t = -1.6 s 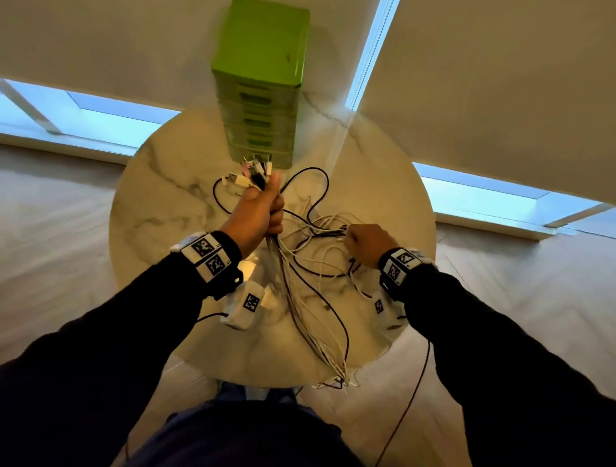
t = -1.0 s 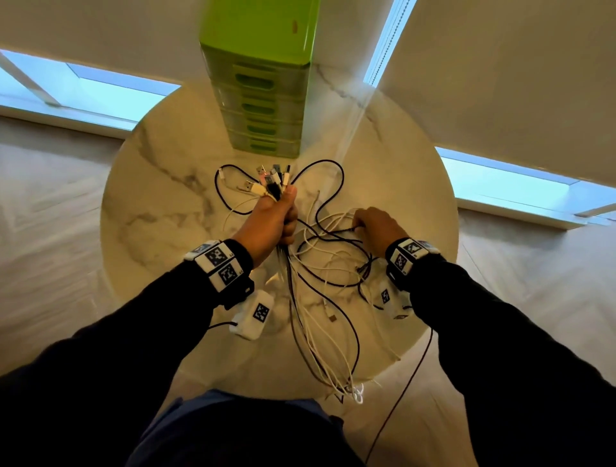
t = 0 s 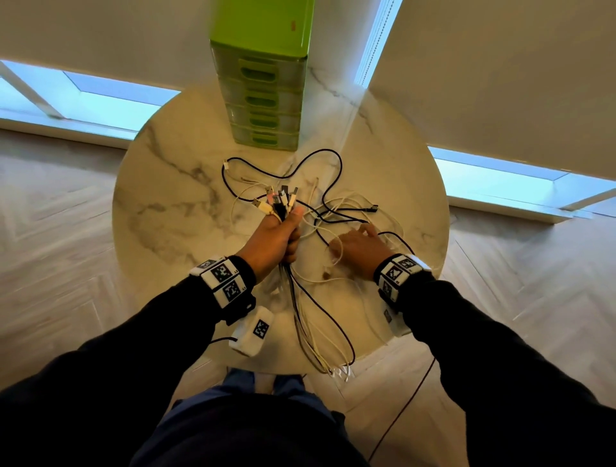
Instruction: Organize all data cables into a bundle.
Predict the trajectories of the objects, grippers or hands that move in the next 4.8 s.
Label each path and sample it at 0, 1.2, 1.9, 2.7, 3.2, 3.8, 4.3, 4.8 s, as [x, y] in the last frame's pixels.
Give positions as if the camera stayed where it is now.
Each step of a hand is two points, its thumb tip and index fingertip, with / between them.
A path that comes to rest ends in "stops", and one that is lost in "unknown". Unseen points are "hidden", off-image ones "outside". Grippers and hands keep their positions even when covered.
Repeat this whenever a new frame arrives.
bundle of data cables: [288, 270] [281, 262] [247, 211] [269, 240] [219, 212] [257, 246] [198, 198] [290, 236]
white data cable: [335, 248] [288, 223] [297, 212] [281, 212] [283, 206] [269, 201] [278, 195] [324, 230]
left hand: [297, 207]/[285, 226] [267, 181]/[276, 217] [245, 117]/[245, 151] [266, 166]/[275, 196] [200, 119]/[203, 147] [255, 168]/[273, 189] [163, 100]/[175, 135] [313, 141]/[308, 176]
right hand: [339, 258]/[335, 254] [291, 222]/[296, 232] [335, 207]/[341, 220] [290, 216]/[293, 234] [337, 221]/[352, 241] [274, 206]/[270, 222] [333, 236]/[349, 255] [327, 247]/[326, 207]

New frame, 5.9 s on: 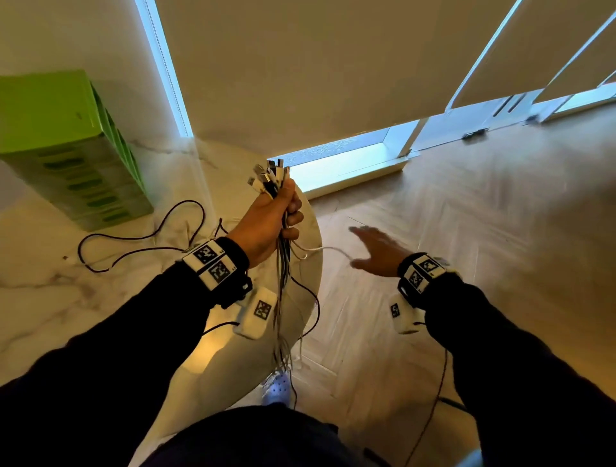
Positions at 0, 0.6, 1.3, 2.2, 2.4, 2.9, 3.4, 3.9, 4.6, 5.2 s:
bundle of data cables: [283, 250] [290, 252] [303, 232] [299, 214] [313, 203] [299, 247] [287, 241] [193, 239] outside outside
white data cable: [327, 248] [343, 218] hidden hidden hidden hidden hidden hidden hidden hidden
left hand: [288, 178]/[295, 200] [294, 190]/[298, 211] [319, 193]/[321, 214] [305, 175]/[295, 167] [307, 173]/[286, 166] [302, 183]/[301, 209] [284, 175]/[280, 200] [190, 189]/[205, 215] outside [7, 389]/[7, 393]
right hand: [351, 261]/[350, 228] [343, 220]/[342, 226] [282, 246]/[283, 248] [291, 226]/[296, 231] [305, 211]/[308, 219] [294, 295]/[310, 290] [317, 290]/[322, 256] [180, 260]/[184, 257] outside outside

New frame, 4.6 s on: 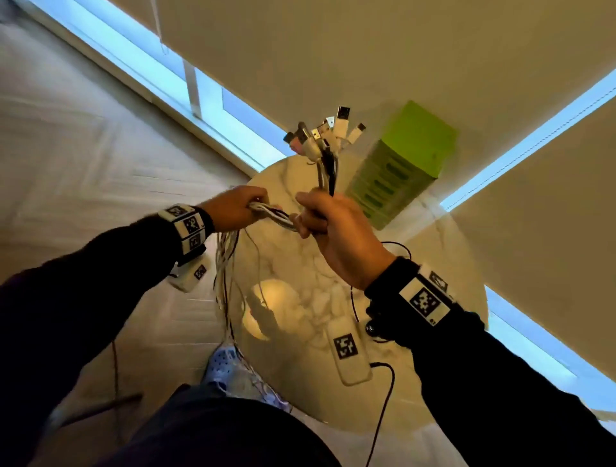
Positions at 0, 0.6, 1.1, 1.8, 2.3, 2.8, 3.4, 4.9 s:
bundle of data cables: [279, 216] [273, 212] [282, 216] [305, 230] [317, 248] [312, 260] [300, 257] [298, 219]
white data cable: hidden hidden hidden [360, 247] [363, 261] [374, 225] [335, 251] [334, 247]
left hand: [270, 213]/[263, 217] [250, 244]/[246, 244] [290, 160]/[309, 186] [320, 180]/[318, 194] [337, 212]/[333, 223] [330, 227]/[327, 237] [326, 215]/[327, 228] [320, 151]/[320, 173]
right hand: [299, 198]/[319, 221] [276, 145]/[289, 162] [280, 192]/[286, 192] [289, 245]/[297, 232] [357, 280]/[365, 286] [377, 234]/[369, 244] [341, 263]/[339, 270] [349, 288]/[342, 290]

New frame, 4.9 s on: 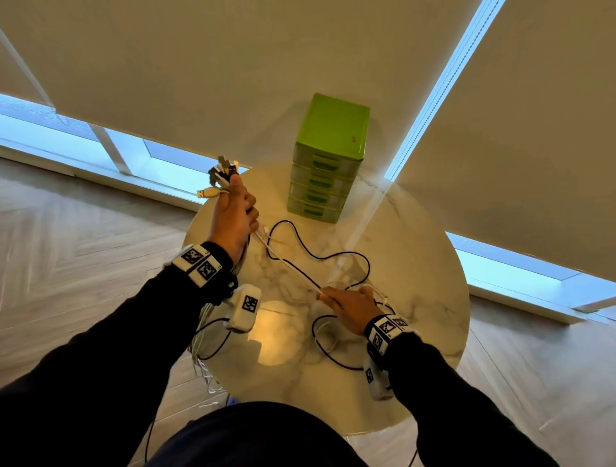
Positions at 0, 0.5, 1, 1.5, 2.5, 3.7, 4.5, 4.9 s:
bundle of data cables: [241, 250] [285, 276] [254, 255] [256, 259] [246, 239] [297, 252] [288, 257] [356, 283]
white data cable: [287, 265] [308, 237] [299, 255] [321, 229] [305, 236] [322, 243] [310, 256] [398, 287]
left hand: [237, 176]/[245, 198] [303, 212]/[304, 239] [250, 183]/[255, 205] [278, 193]/[275, 207] [269, 187]/[273, 204] [326, 219]/[318, 236] [314, 223]/[318, 237] [392, 262]/[387, 274]
right hand: [323, 294]/[318, 298] [308, 230]/[307, 239] [324, 274]/[327, 288] [343, 249]/[347, 265] [335, 264]/[339, 272] [318, 250]/[327, 259] [312, 251]/[313, 239] [411, 295]/[408, 299]

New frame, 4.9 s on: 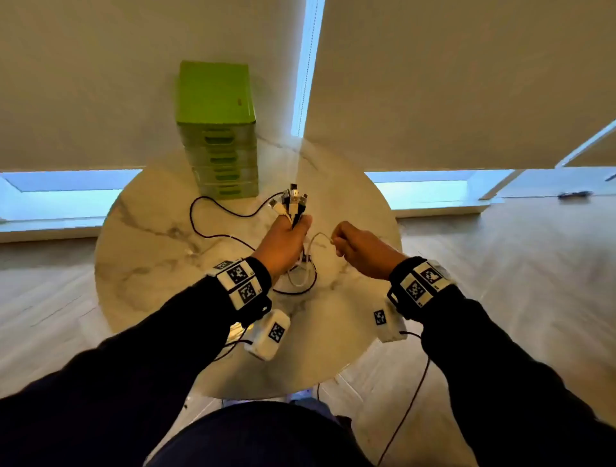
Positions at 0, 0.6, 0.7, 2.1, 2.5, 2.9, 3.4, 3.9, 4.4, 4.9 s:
bundle of data cables: [282, 246] [379, 303] [384, 303] [393, 264] [372, 258] [400, 263] [349, 225] [267, 261] [246, 266] [263, 268]
white data cable: [321, 235] [394, 301] [394, 302] [399, 264] [431, 240] hidden hidden hidden hidden hidden
thin white data cable: hidden hidden hidden hidden hidden hidden hidden [289, 238] [289, 238] [312, 236]
left hand: [308, 214]/[307, 226] [424, 243]/[421, 255] [426, 241]/[424, 251] [408, 202]/[407, 218] [374, 197]/[373, 216] [424, 205]/[416, 226] [329, 160]/[329, 177] [242, 193]/[243, 210] [229, 205]/[228, 221] [255, 227]/[250, 229]
right hand: [337, 237]/[336, 242] [391, 317]/[388, 293] [393, 307]/[390, 292] [395, 273]/[392, 267] [439, 250]/[437, 258] [367, 276]/[362, 262] [386, 273]/[393, 263] [291, 313]/[300, 301] [304, 218]/[310, 224] [329, 232]/[330, 232]

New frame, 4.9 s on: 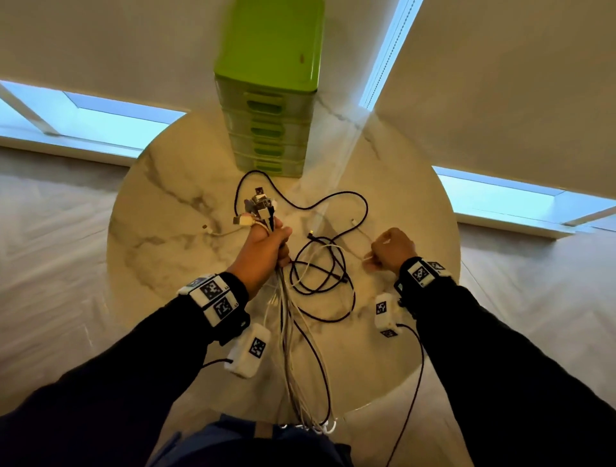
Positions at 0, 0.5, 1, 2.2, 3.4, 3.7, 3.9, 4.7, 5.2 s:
bundle of data cables: [282, 284] [303, 294] [297, 299] [225, 273] [221, 291] [227, 286] [208, 282] [244, 302] [389, 358]
thin white data cable: [351, 250] [340, 258] [327, 226] [294, 271] [251, 240] [246, 249] [258, 246] [361, 189] [480, 359]
left hand: [284, 230]/[277, 233] [314, 237]/[306, 243] [318, 240]/[298, 246] [231, 173]/[226, 204] [241, 186]/[242, 223] [236, 195]/[236, 223] [196, 180]/[203, 210] [261, 199]/[261, 222] [464, 279]/[442, 310]
right hand: [374, 246]/[375, 245] [347, 240]/[347, 240] [338, 217]/[335, 211] [333, 236]/[340, 259] [270, 219]/[286, 236] [264, 255]/[280, 264] [302, 264]/[311, 275] [357, 243]/[370, 214] [431, 332]/[430, 328]

